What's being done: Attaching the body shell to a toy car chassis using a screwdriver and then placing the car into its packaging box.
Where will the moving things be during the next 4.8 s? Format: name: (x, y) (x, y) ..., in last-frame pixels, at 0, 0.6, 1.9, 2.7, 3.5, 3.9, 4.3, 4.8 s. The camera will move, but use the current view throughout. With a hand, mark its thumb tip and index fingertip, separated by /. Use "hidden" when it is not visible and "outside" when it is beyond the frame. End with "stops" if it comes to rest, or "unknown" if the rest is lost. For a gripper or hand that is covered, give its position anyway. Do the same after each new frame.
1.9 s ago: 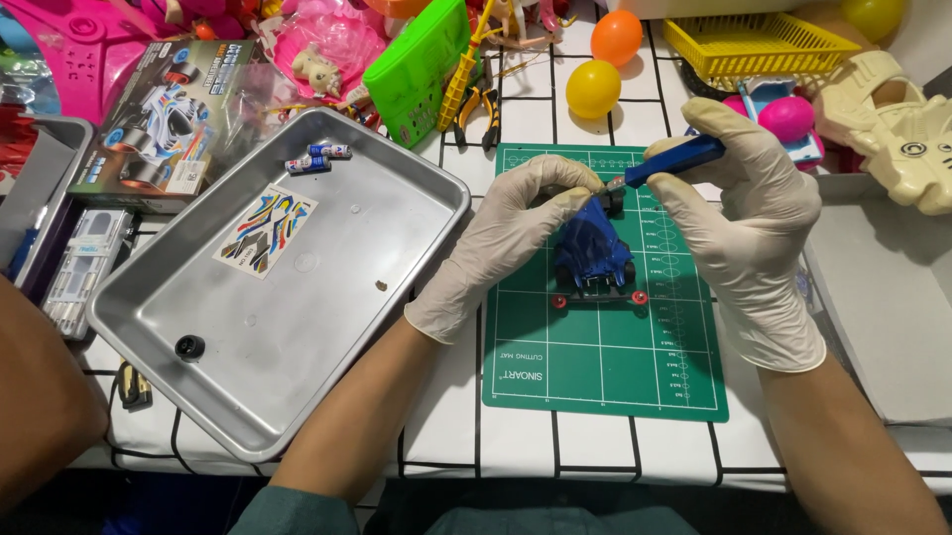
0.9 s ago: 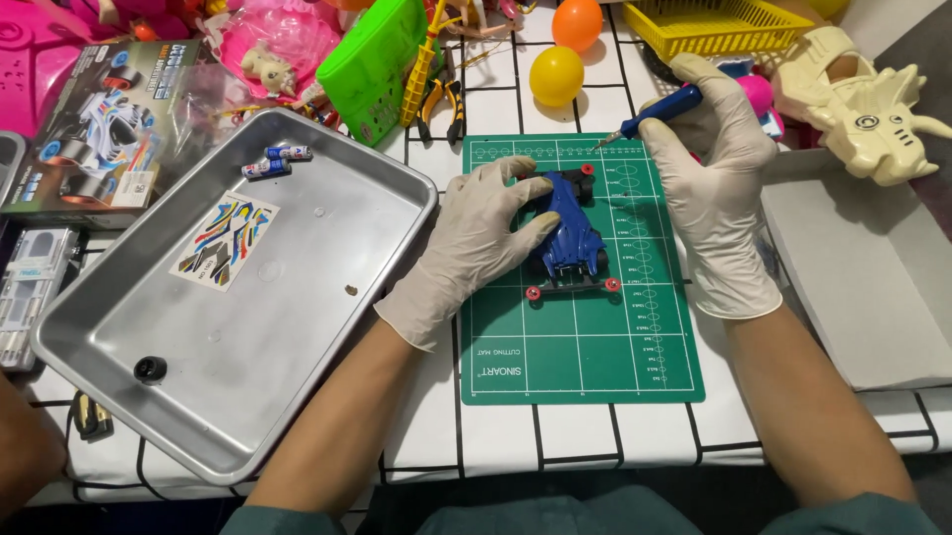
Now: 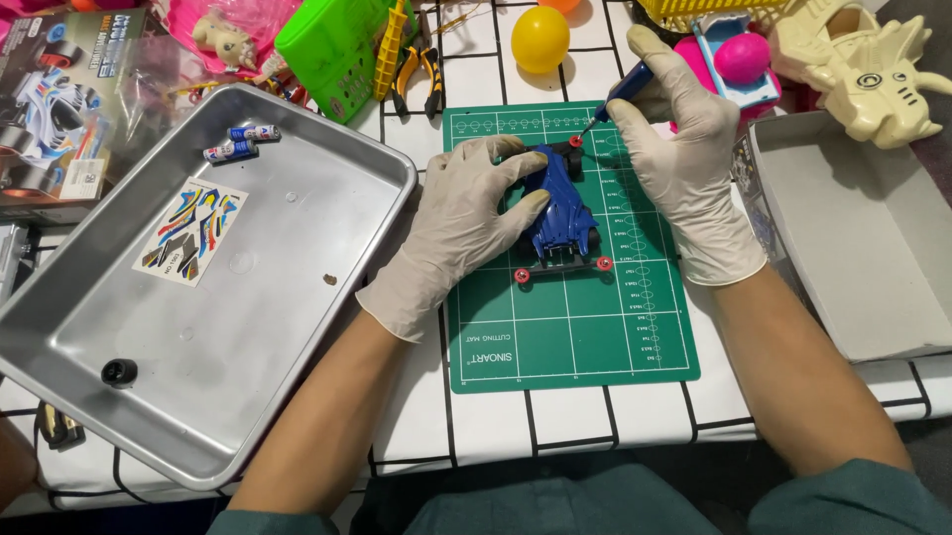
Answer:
blue screwdriver: (622, 92) (615, 96) (588, 100) (591, 101) stops
right hand: (615, 102)/(638, 33) (608, 104)/(628, 38) (597, 87)/(595, 46) (595, 85)/(601, 41) (603, 80)/(598, 46) (593, 88)/(601, 48) (608, 89)/(600, 39) (597, 88)/(600, 46)

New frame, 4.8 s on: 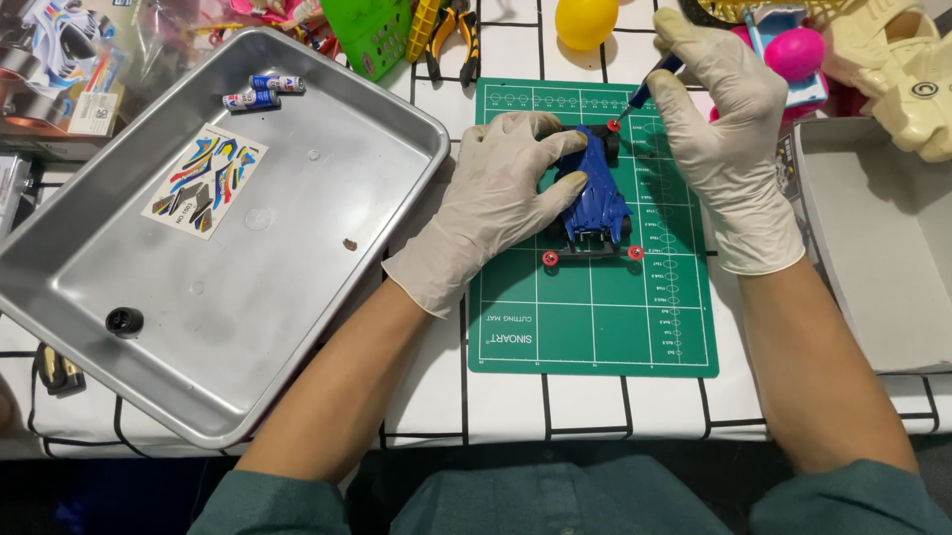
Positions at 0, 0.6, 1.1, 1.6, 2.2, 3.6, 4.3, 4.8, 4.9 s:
blue screwdriver: (652, 83) (650, 82) (652, 86) (652, 87) (653, 90) (715, 38) (670, 91) (654, 100) (658, 104)
left hand: (586, 183)/(582, 138) (584, 183)/(582, 137) (586, 183)/(583, 138) (586, 183)/(583, 138) (584, 181)/(583, 138) (586, 181)/(572, 134) (591, 168)/(519, 91) (599, 177)/(519, 79) (598, 179)/(518, 79)
right hand: (655, 66)/(667, 20) (653, 75)/(668, 12) (639, 75)/(657, 30) (645, 82)/(660, 26) (643, 83)/(659, 25) (721, 50)/(748, 22) (674, 98)/(684, 91) (658, 116)/(672, 99) (658, 121)/(665, 117)

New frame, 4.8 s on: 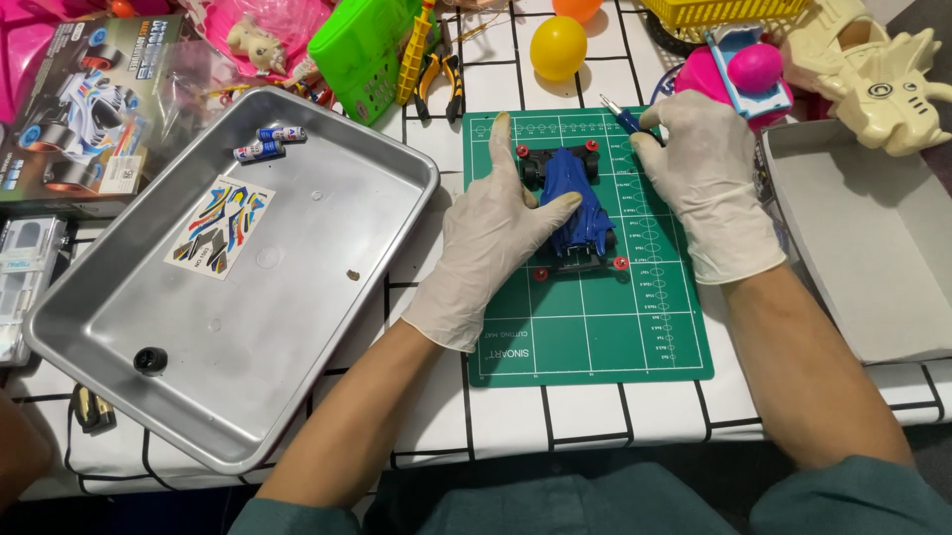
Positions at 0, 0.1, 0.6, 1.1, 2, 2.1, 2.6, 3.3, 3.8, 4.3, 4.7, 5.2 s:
blue toy car: (573, 210) (571, 208) (571, 208) (571, 204) (568, 196) (568, 195) (554, 160) stops
plain grey cardboard box tray: (866, 242) (866, 242) (866, 242) (866, 242) (866, 242) (866, 242) (866, 242) (866, 242) (881, 243) (948, 283) outside (929, 279)
printed toy car box lid: (762, 181) (762, 181) (762, 181) (762, 181) (762, 181) (762, 181) (762, 181) (762, 181) (821, 284) (852, 302) (885, 310) (855, 316)
left hand: (578, 196)/(497, 114) (577, 198)/(496, 113) (582, 198)/(503, 117) (585, 206)/(511, 122) (598, 195)/(548, 161) (596, 190)/(550, 161) (563, 155)/(538, 130) (563, 156)/(534, 126) stops
right hand: (633, 135)/(645, 118) (631, 140)/(638, 136) (581, 203)/(588, 197) (588, 205)/(590, 193) (592, 196)/(593, 181) (592, 196)/(592, 179) (762, 199)/(758, 161) (821, 300)/(826, 259) (857, 323)/(867, 319) (927, 363)/(918, 399) (937, 357)/(941, 433) (914, 367)/(927, 368)

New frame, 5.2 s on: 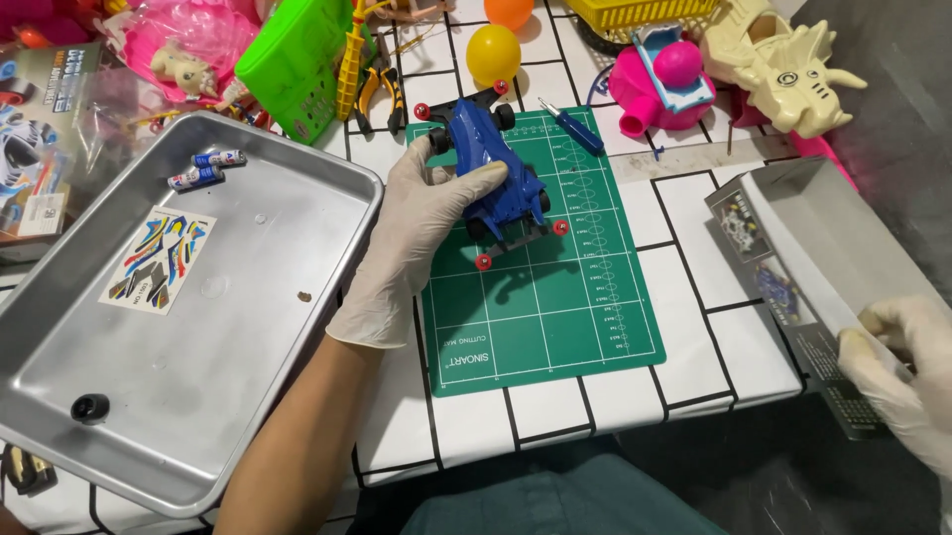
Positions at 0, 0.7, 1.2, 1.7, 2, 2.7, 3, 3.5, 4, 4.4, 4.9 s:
blue toy car: (489, 169) (491, 170) (490, 171) (490, 168) (489, 172) (431, 112) (431, 112) (478, 146) (501, 181) (504, 191) (499, 233)
plain grey cardboard box tray: (851, 253) (866, 255) (860, 258) (855, 261) (849, 242) (633, 258) (514, 283) (535, 280) stops
printed toy car box lid: (785, 294) (792, 308) (786, 316) (780, 324) (772, 283) stops
left hand: (501, 163)/(474, 129) (502, 163)/(475, 136) (517, 174)/(476, 136) (500, 164)/(474, 132) (500, 165)/(475, 134) (434, 106)/(390, 69) (435, 107)/(393, 70) (485, 149)/(426, 94) (507, 180)/(439, 114) (485, 150)/(392, 92) (439, 178)/(419, 162)
right hand: (849, 335)/(860, 334) (833, 349)/(808, 299) unknown

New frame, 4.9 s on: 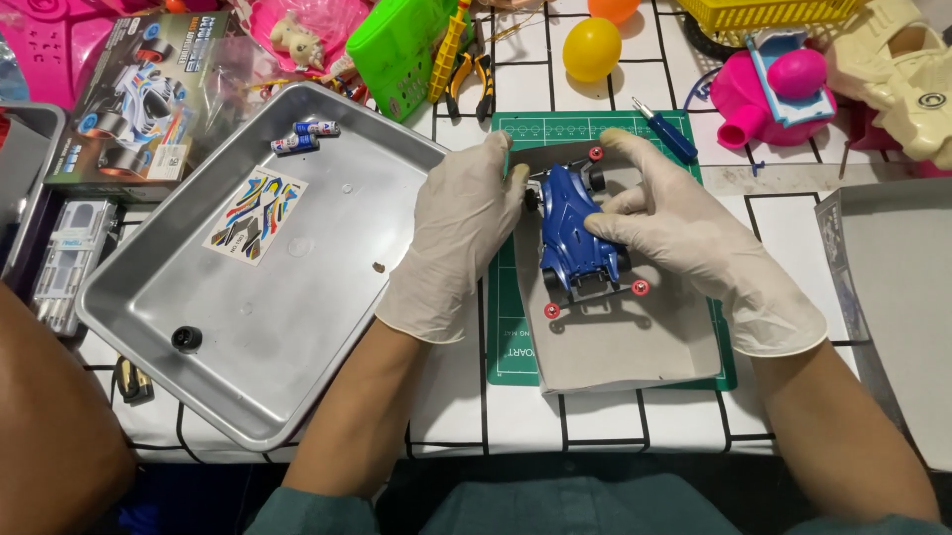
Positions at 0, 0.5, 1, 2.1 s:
left hand: (520, 168)/(503, 150) (558, 204)/(511, 158) (567, 202)/(506, 142) (567, 201)/(506, 148)

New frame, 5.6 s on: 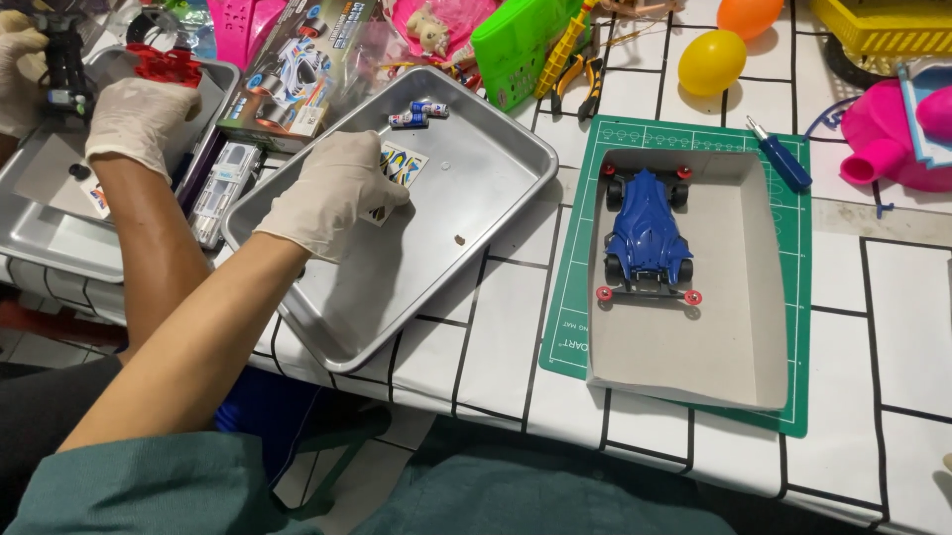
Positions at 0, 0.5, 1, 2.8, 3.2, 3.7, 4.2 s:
printed toy car box lid: hidden hidden outside (860, 215) (747, 233) (721, 246) (706, 246)
left hand: (413, 198)/(371, 167) (371, 136)/(377, 136) (707, 291)/(653, 313) (700, 159)/(714, 121) (632, 184)/(599, 115) (635, 211)/(608, 133) (630, 199)/(606, 141)

